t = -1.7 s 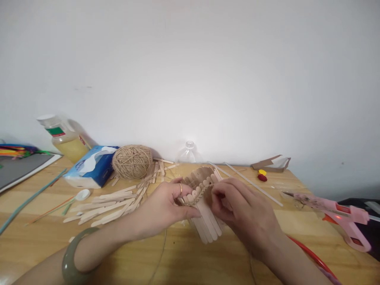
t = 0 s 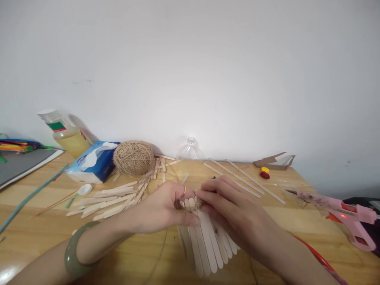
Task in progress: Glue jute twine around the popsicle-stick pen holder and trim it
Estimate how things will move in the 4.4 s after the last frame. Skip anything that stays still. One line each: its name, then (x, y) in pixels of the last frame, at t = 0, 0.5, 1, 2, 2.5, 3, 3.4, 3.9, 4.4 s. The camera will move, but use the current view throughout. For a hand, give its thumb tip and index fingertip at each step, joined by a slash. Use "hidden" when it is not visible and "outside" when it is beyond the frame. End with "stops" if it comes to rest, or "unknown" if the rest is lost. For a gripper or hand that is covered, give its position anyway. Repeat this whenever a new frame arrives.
popsicle-stick pen holder: (205, 234) (207, 236) (209, 216) (211, 225) (215, 228) (209, 229) (207, 227) (207, 232) (211, 227)
braided jute twine: (197, 207) (196, 207) (201, 189) (200, 198) (201, 199) (197, 200) (195, 201) (203, 194) (203, 192)
left hand: (204, 224)/(205, 223) (200, 227)/(193, 223) (192, 213)/(191, 209) (195, 213)/(203, 209) (200, 214)/(202, 212) (194, 215)/(194, 206) (194, 217)/(194, 204) (206, 201)/(201, 193) (198, 199)/(203, 204)
right hand: (205, 205)/(194, 197) (207, 206)/(194, 199) (225, 185)/(216, 165) (210, 191)/(217, 207) (211, 190)/(220, 208) (205, 191)/(213, 210) (203, 193)/(211, 210) (203, 193)/(215, 210) (211, 186)/(219, 207)

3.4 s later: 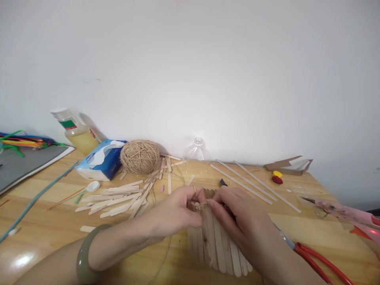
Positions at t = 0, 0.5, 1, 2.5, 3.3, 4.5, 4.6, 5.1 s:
popsicle-stick pen holder: (215, 236) (215, 242) (220, 237) (220, 240) (219, 234) (211, 218) (212, 217) (208, 223)
braided jute twine: (202, 206) (211, 199) (211, 197) (213, 196) (207, 201) (206, 193) (207, 190) (205, 193)
left hand: (201, 223)/(201, 210) (214, 207)/(209, 198) (206, 205)/(211, 211) (200, 204)/(202, 214) (209, 225)/(218, 193) (212, 224)/(216, 212) (211, 220)/(215, 209) (209, 218)/(209, 213)
right hand: (211, 198)/(220, 217) (211, 198)/(224, 217) (220, 191)/(228, 214) (220, 192)/(227, 212) (219, 192)/(225, 212) (236, 200)/(223, 201) (243, 197)/(228, 197) (220, 204)/(211, 202)

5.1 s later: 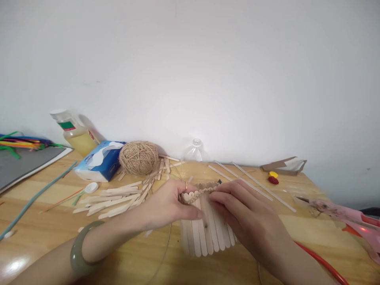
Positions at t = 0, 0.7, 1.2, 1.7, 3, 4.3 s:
popsicle-stick pen holder: (206, 222) (204, 219) (209, 230) (204, 220) (210, 191) (215, 196)
braided jute twine: (203, 192) (202, 192) (201, 197) (202, 195) (200, 168) (200, 174)
left hand: (207, 217)/(207, 212) (205, 216)/(200, 209) (210, 223)/(210, 214) (205, 215)/(207, 211) (203, 195)/(196, 184) (202, 195)/(186, 203)
right hand: (218, 203)/(209, 201) (218, 209)/(207, 198) (220, 201)/(209, 196) (223, 211)/(209, 206) (221, 190)/(223, 160) (223, 178)/(223, 160)

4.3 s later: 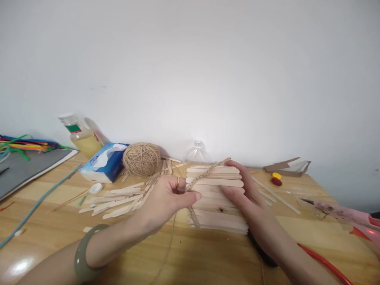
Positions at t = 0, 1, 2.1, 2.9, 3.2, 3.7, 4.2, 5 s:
left hand: (204, 195)/(188, 203) (203, 200)/(191, 200) (206, 190)/(198, 200) (206, 197)/(201, 199) (207, 201)/(203, 205) (213, 201)/(207, 194) (213, 213)/(206, 199) (212, 203)/(202, 195)
right hand: (224, 178)/(224, 161) (225, 179)/(228, 162) (222, 181)/(226, 164) (222, 180)/(226, 164) (223, 180)/(227, 164) (218, 184)/(224, 166) (221, 180)/(226, 163) (220, 180)/(224, 165)

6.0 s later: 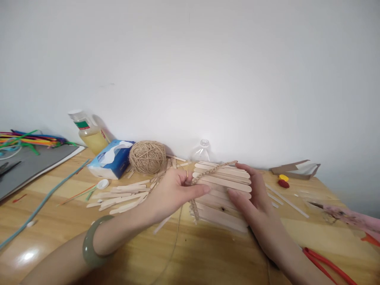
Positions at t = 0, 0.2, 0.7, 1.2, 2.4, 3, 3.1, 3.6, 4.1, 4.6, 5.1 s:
left hand: (213, 187)/(203, 196) (210, 191)/(197, 201) (214, 193)/(203, 198) (205, 192)/(197, 203) (208, 191)/(195, 199) (214, 196)/(210, 199) (216, 197)/(211, 198) (219, 199)/(216, 196) (219, 202)/(216, 193) (204, 172)/(201, 194) (216, 189)/(212, 180)
right hand: (230, 181)/(234, 165) (230, 182)/(233, 165) (229, 183)/(233, 166) (233, 180)/(233, 166) (235, 185)/(240, 167) (234, 190)/(241, 168) (233, 189)/(240, 168) (228, 186)/(232, 169) (229, 187)/(234, 169) (227, 186)/(231, 170) (230, 187)/(242, 164)

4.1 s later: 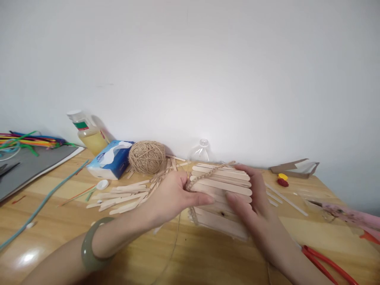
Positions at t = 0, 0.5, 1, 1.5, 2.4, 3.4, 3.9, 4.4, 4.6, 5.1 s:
popsicle-stick pen holder: (220, 199) (217, 199) (214, 196) (202, 226) (205, 226) (225, 179) (220, 179) (214, 191) (213, 195) (214, 199)
braided jute twine: (206, 175) (202, 167) (202, 170) (210, 185) (211, 185) (250, 159) (246, 170) (237, 171) (236, 174) (237, 180)
left hand: (218, 201)/(215, 192) (203, 171)/(200, 194) (215, 189)/(211, 180) (213, 184)/(211, 203) (211, 188)/(227, 191) (202, 175)/(203, 154) (210, 176)/(196, 151) (200, 166)/(205, 156) (204, 209)/(204, 156) (209, 211)/(207, 161)
right hand: (228, 186)/(233, 169) (226, 185)/(230, 169) (229, 186)/(241, 164) (222, 213)/(206, 208) (224, 202)/(217, 202) (251, 184)/(251, 191) (234, 191)/(225, 177) (235, 192)/(222, 185) (236, 189)/(228, 198) (238, 193)/(236, 205)

